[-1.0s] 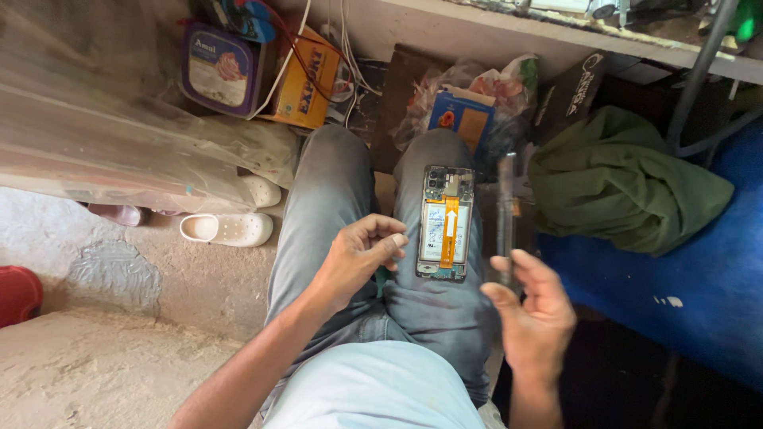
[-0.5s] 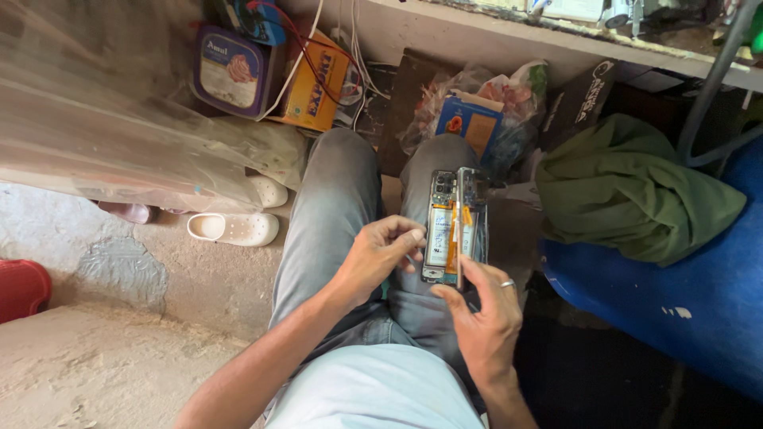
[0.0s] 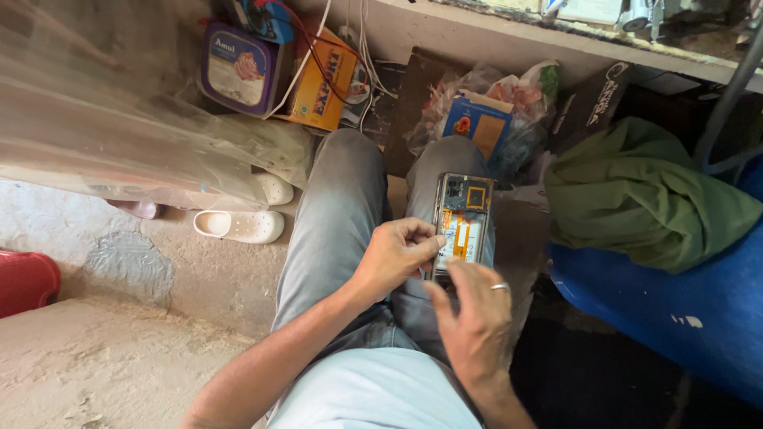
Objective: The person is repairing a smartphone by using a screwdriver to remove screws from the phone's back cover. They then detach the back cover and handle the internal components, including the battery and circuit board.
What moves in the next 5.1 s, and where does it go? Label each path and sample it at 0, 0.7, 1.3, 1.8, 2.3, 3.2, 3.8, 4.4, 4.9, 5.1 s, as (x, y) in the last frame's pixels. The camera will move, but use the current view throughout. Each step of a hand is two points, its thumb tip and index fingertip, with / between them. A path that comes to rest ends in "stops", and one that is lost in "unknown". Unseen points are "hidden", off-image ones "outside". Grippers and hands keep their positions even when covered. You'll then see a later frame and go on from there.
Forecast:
opened smartphone with exposed battery: (459, 231) (460, 230) (459, 229) (456, 232) (453, 233) (456, 232) (454, 241) (451, 244) (452, 249) (455, 255)
black phone back frame: (461, 230) (460, 230) (459, 229) (457, 232) (454, 232) (457, 232) (455, 241) (452, 244) (452, 247) (455, 253)
left hand: (441, 239)/(439, 241) (440, 226)/(430, 218) (445, 223)/(437, 202) (443, 228)/(443, 216) (441, 228)/(434, 202) (435, 189)/(437, 189) (434, 203)/(437, 200) (430, 211)/(440, 200) (435, 211)/(443, 207) (435, 221)/(442, 214)
right hand: (430, 287)/(453, 263) (481, 245)/(488, 227) (480, 245)/(489, 223) (477, 247)/(487, 224) (449, 222)/(457, 210) (484, 214)/(484, 202) (490, 225)/(479, 214) (485, 226)/(477, 210) (487, 226)/(477, 217) (490, 232)/(482, 222)

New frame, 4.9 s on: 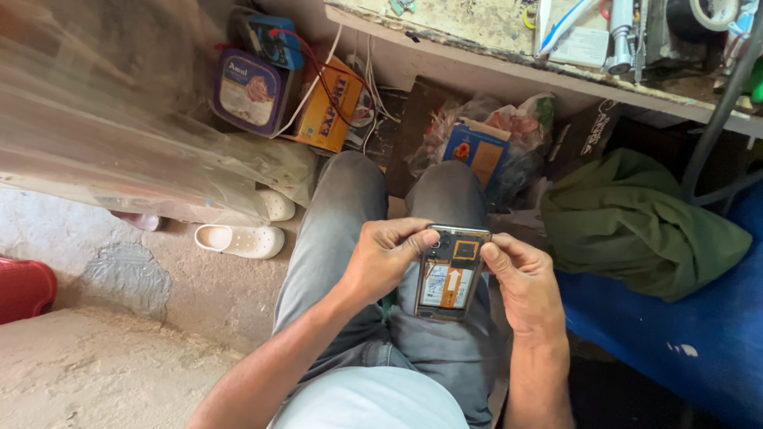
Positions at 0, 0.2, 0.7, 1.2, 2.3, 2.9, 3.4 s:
opened smartphone with exposed battery: (451, 274) (454, 281) (423, 272) (403, 275) (392, 292) (383, 285) (397, 269)
black phone back frame: (451, 272) (454, 279) (423, 272) (403, 272) (400, 288) (386, 282) (397, 269)
left hand: (434, 236)/(442, 232) (435, 246)/(442, 239) (393, 228)/(406, 213) (368, 227)/(378, 236) (404, 279)/(413, 268) (388, 255)/(398, 258) (385, 223)/(404, 226)
right hand: (486, 252)/(476, 243) (489, 258)/(481, 248) (454, 290)/(450, 282) (461, 302)/(455, 289) (416, 296)/(423, 283) (407, 293)/(413, 285) (430, 261)/(426, 255)

